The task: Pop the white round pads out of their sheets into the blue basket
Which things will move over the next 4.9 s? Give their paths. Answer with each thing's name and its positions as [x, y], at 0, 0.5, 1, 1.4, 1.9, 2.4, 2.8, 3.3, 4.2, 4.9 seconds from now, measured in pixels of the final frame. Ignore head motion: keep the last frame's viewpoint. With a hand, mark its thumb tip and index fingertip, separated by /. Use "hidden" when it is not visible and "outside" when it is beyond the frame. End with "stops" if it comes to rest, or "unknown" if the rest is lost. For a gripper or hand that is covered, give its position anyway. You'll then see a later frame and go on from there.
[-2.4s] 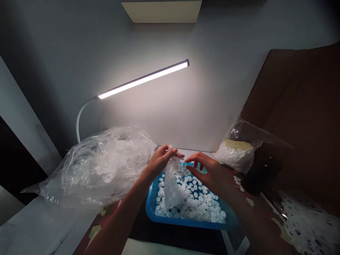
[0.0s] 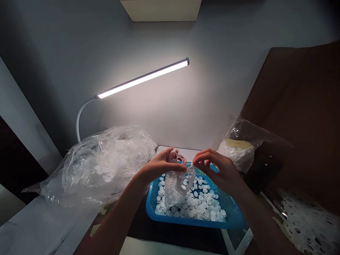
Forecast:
translucent white perforated sheet of round pads: [176, 181] [176, 181] [175, 181] [174, 181] [170, 178] [175, 180] [173, 180] [175, 181] [171, 174] [174, 179]
left hand: [187, 169]/[181, 160] [186, 170]/[182, 161] [184, 157]/[181, 159] [185, 163]/[179, 158] [177, 154]/[165, 149] [180, 148]/[175, 153] [171, 147]/[169, 149] [180, 146]/[178, 152] [163, 141]/[162, 143] [174, 144]/[173, 148]
right hand: [197, 165]/[196, 166] [201, 154]/[200, 155] [196, 161]/[194, 158] [188, 170]/[186, 167] [186, 197]/[186, 199] [185, 171]/[184, 164] [181, 182]/[181, 188] [184, 170]/[180, 166] [183, 190]/[183, 194] [183, 171]/[181, 173]

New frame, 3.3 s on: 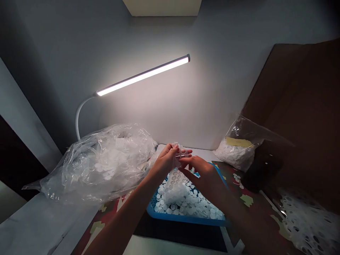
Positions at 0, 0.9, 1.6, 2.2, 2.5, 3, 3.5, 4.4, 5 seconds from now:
translucent white perforated sheet of round pads: [175, 179] [171, 173] [173, 177] [174, 177] [170, 179] [180, 179] [181, 180] [180, 182] [174, 180]
left hand: [180, 145]/[177, 150] [163, 139]/[162, 141] [173, 143]/[172, 146] [173, 145]/[172, 147] [168, 146]/[173, 144] [179, 147]/[178, 152] [182, 151]/[180, 166] [188, 155]/[176, 163] [187, 153]/[183, 164]
right hand: [184, 169]/[180, 164] [182, 188]/[182, 192] [182, 169]/[180, 171] [184, 167]/[182, 171] [181, 178]/[180, 184] [188, 165]/[188, 166] [191, 159]/[192, 161] [191, 168]/[192, 169] [194, 162]/[189, 162]

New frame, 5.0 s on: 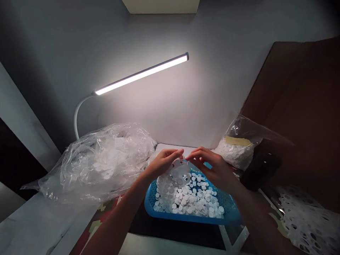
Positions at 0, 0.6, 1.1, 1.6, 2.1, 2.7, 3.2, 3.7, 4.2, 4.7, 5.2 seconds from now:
translucent white perforated sheet of round pads: [173, 179] [171, 178] [170, 179] [166, 177] [166, 175] [166, 177] [165, 175] [169, 179] [171, 176] [175, 180] [173, 175]
left hand: [185, 152]/[182, 163] [189, 161]/[178, 168] [190, 165]/[177, 171] [185, 154]/[180, 163] [179, 149]/[178, 154] [183, 152]/[179, 160] [178, 147]/[177, 155] [183, 148]/[184, 159] [178, 144]/[179, 153] [185, 151]/[187, 162] [177, 144]/[179, 150]
right hand: [193, 161]/[187, 161] [192, 164]/[191, 163] [203, 151]/[205, 153] [191, 162]/[190, 159] [186, 179]/[186, 180] [185, 166]/[182, 165] [181, 175]/[179, 176] [183, 165]/[182, 162] [179, 182]/[178, 184] [186, 164]/[182, 160] [182, 178]/[182, 181]

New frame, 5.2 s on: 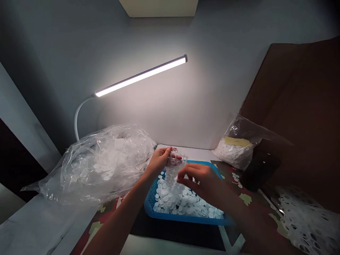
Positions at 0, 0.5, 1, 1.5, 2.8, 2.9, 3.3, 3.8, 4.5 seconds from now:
translucent white perforated sheet of round pads: [173, 176] [175, 178] [176, 176] [174, 168] [172, 174] [173, 174] [164, 166] [168, 166] [164, 164]
left hand: [176, 145]/[178, 151] [185, 155]/[184, 153] [184, 155]/[181, 147] [181, 152]/[178, 144] [176, 149]/[174, 145] [175, 150]/[174, 145] [168, 147]/[165, 143] [171, 148]/[171, 143] [167, 145]/[164, 141]
right hand: [181, 179]/[181, 182] [183, 166]/[181, 163] [182, 171]/[182, 172] [185, 168]/[186, 167] [184, 165]/[183, 164] [184, 168]/[183, 168] [177, 188]/[176, 190] [179, 169]/[176, 166] [180, 183]/[178, 181]

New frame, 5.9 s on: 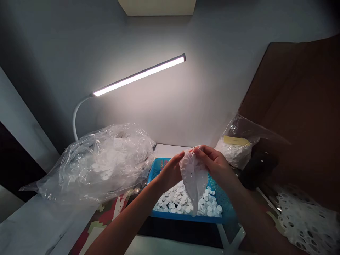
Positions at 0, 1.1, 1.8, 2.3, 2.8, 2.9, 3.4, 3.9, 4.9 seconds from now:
translucent white perforated sheet of round pads: [194, 177] [182, 178] [182, 181] [175, 174] [173, 171] [174, 175] [172, 175] [170, 170] [171, 171]
left hand: [187, 152]/[203, 154] [180, 150]/[193, 152] [179, 149]/[190, 153] unknown
right hand: [196, 149]/[194, 156] [186, 170]/[177, 173] [185, 163]/[180, 160] [181, 172]/[179, 176] [185, 164]/[183, 161] [186, 162]/[182, 159] [186, 162]/[179, 157] [176, 190]/[175, 192] [183, 167]/[179, 168]

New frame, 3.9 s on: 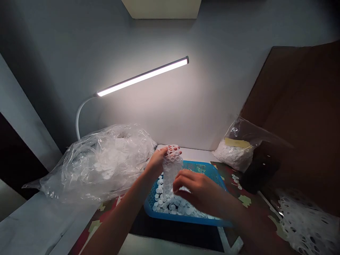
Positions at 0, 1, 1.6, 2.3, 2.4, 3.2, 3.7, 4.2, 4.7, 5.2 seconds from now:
translucent white perforated sheet of round pads: [172, 171] [173, 172] [175, 177] [173, 173] [173, 173] [174, 176] [166, 162] [175, 176] [173, 175] [170, 166]
left hand: [171, 149]/[177, 148] [173, 148]/[180, 148] [174, 148]/[182, 149] [177, 148]/[186, 149] [177, 150]/[186, 149] [176, 151]/[186, 153] [165, 143]/[175, 141] [179, 149]/[191, 150] [175, 149]/[187, 151] [171, 145]/[182, 146]
right hand: [178, 191]/[177, 193] [185, 169]/[181, 169] [184, 165]/[182, 163] [184, 167]/[179, 161] [183, 168]/[179, 163] [186, 175]/[186, 179] [186, 184]/[181, 178] [180, 172]/[181, 172] [182, 178]/[182, 180] [181, 183]/[178, 180]

